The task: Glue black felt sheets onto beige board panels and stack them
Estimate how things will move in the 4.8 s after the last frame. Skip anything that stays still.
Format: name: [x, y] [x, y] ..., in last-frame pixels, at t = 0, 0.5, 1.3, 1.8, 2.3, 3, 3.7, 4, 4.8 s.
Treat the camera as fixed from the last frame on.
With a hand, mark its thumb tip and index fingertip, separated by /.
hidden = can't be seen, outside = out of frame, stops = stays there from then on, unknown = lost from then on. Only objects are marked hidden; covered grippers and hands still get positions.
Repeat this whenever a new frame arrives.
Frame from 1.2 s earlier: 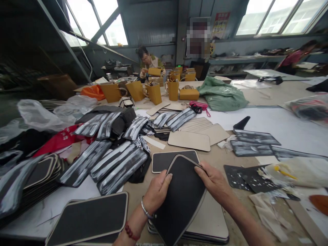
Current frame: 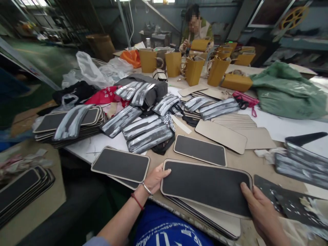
beige panel faced with black felt: [206, 187] [199, 184] [203, 185] [204, 154] [203, 156] [201, 155] [201, 157] [201, 157] [203, 158]
left hand: [171, 169]/[173, 166] [166, 162]/[166, 167] [170, 159]/[171, 164] [179, 142]/[179, 141] [180, 144]/[181, 144] [186, 136]/[182, 139] [180, 141]/[180, 143] [179, 141]/[179, 143] [206, 157]/[206, 146]

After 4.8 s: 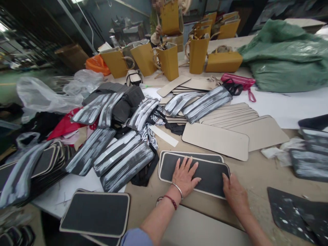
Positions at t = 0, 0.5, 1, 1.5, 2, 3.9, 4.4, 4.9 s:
beige panel faced with black felt: [197, 176] [197, 175] [196, 198] [186, 183] [191, 168] [186, 215] stops
left hand: [199, 179]/[197, 163] [176, 165]/[171, 153] [167, 164]/[158, 152] [159, 162]/[162, 161] [163, 158]/[162, 163] unknown
right hand: [224, 175]/[225, 182] [224, 175]/[225, 181] [234, 184]/[229, 178] [229, 170]/[228, 171] [221, 166]/[221, 171] outside unknown

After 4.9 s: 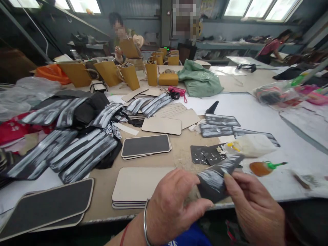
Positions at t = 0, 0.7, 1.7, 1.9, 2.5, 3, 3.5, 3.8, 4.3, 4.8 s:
black felt sheet with glue: [218, 179] [174, 142] [143, 157] [134, 159] [141, 185] [146, 182] stops
left hand: [209, 202]/[204, 188] [169, 162]/[169, 165] [111, 168]/[109, 169] [87, 166]/[89, 167] [107, 183]/[107, 188] [113, 185]/[111, 193] [115, 186]/[114, 194] [115, 186]/[114, 194] [114, 188]/[114, 194] [116, 189]/[115, 195]
right hand: [230, 185]/[234, 180] [180, 159]/[172, 156] [170, 158]/[167, 160] [163, 161]/[164, 165] [173, 189]/[176, 192] [175, 183]/[180, 184] [175, 182]/[179, 183] [175, 182]/[178, 184] [174, 184]/[179, 183] [175, 181]/[178, 184]

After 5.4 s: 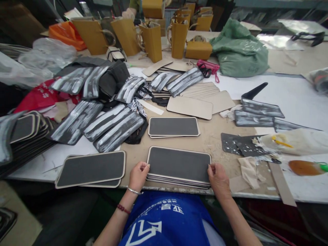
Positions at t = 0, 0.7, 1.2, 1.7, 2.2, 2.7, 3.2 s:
left hand: [149, 165]/[148, 169] [152, 162]/[149, 158] [172, 156]/[170, 144] [171, 156]/[170, 145] [171, 156]/[170, 144] [153, 153]/[150, 144] [152, 161]/[147, 151]
right hand: [210, 166]/[210, 170] [210, 166]/[209, 169] [211, 166]/[209, 165] [177, 163]/[183, 148] [192, 162]/[196, 148] [208, 162]/[212, 153] [211, 164]/[211, 155]

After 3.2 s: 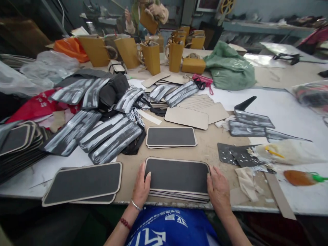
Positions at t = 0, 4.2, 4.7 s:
black felt sheet with glue: [177, 176] [173, 136] [173, 136]
black felt sheet with glue: [247, 130] [196, 171] [177, 178]
left hand: [149, 173]/[144, 163] [151, 169]/[152, 170] [145, 177]/[145, 183]

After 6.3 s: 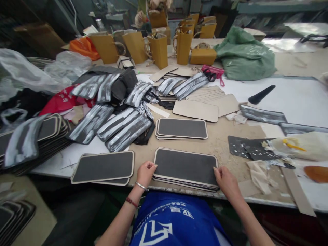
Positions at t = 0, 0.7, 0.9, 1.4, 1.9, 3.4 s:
left hand: [156, 166]/[154, 169] [155, 166]/[152, 167] [154, 166]/[151, 167] [175, 161]/[173, 149] [176, 162]/[173, 150] [158, 164]/[155, 155]
right hand: [214, 169]/[218, 175] [213, 169]/[217, 174] [214, 169]/[216, 174] [214, 169]/[215, 174] [212, 167]/[215, 168] [211, 162]/[211, 155]

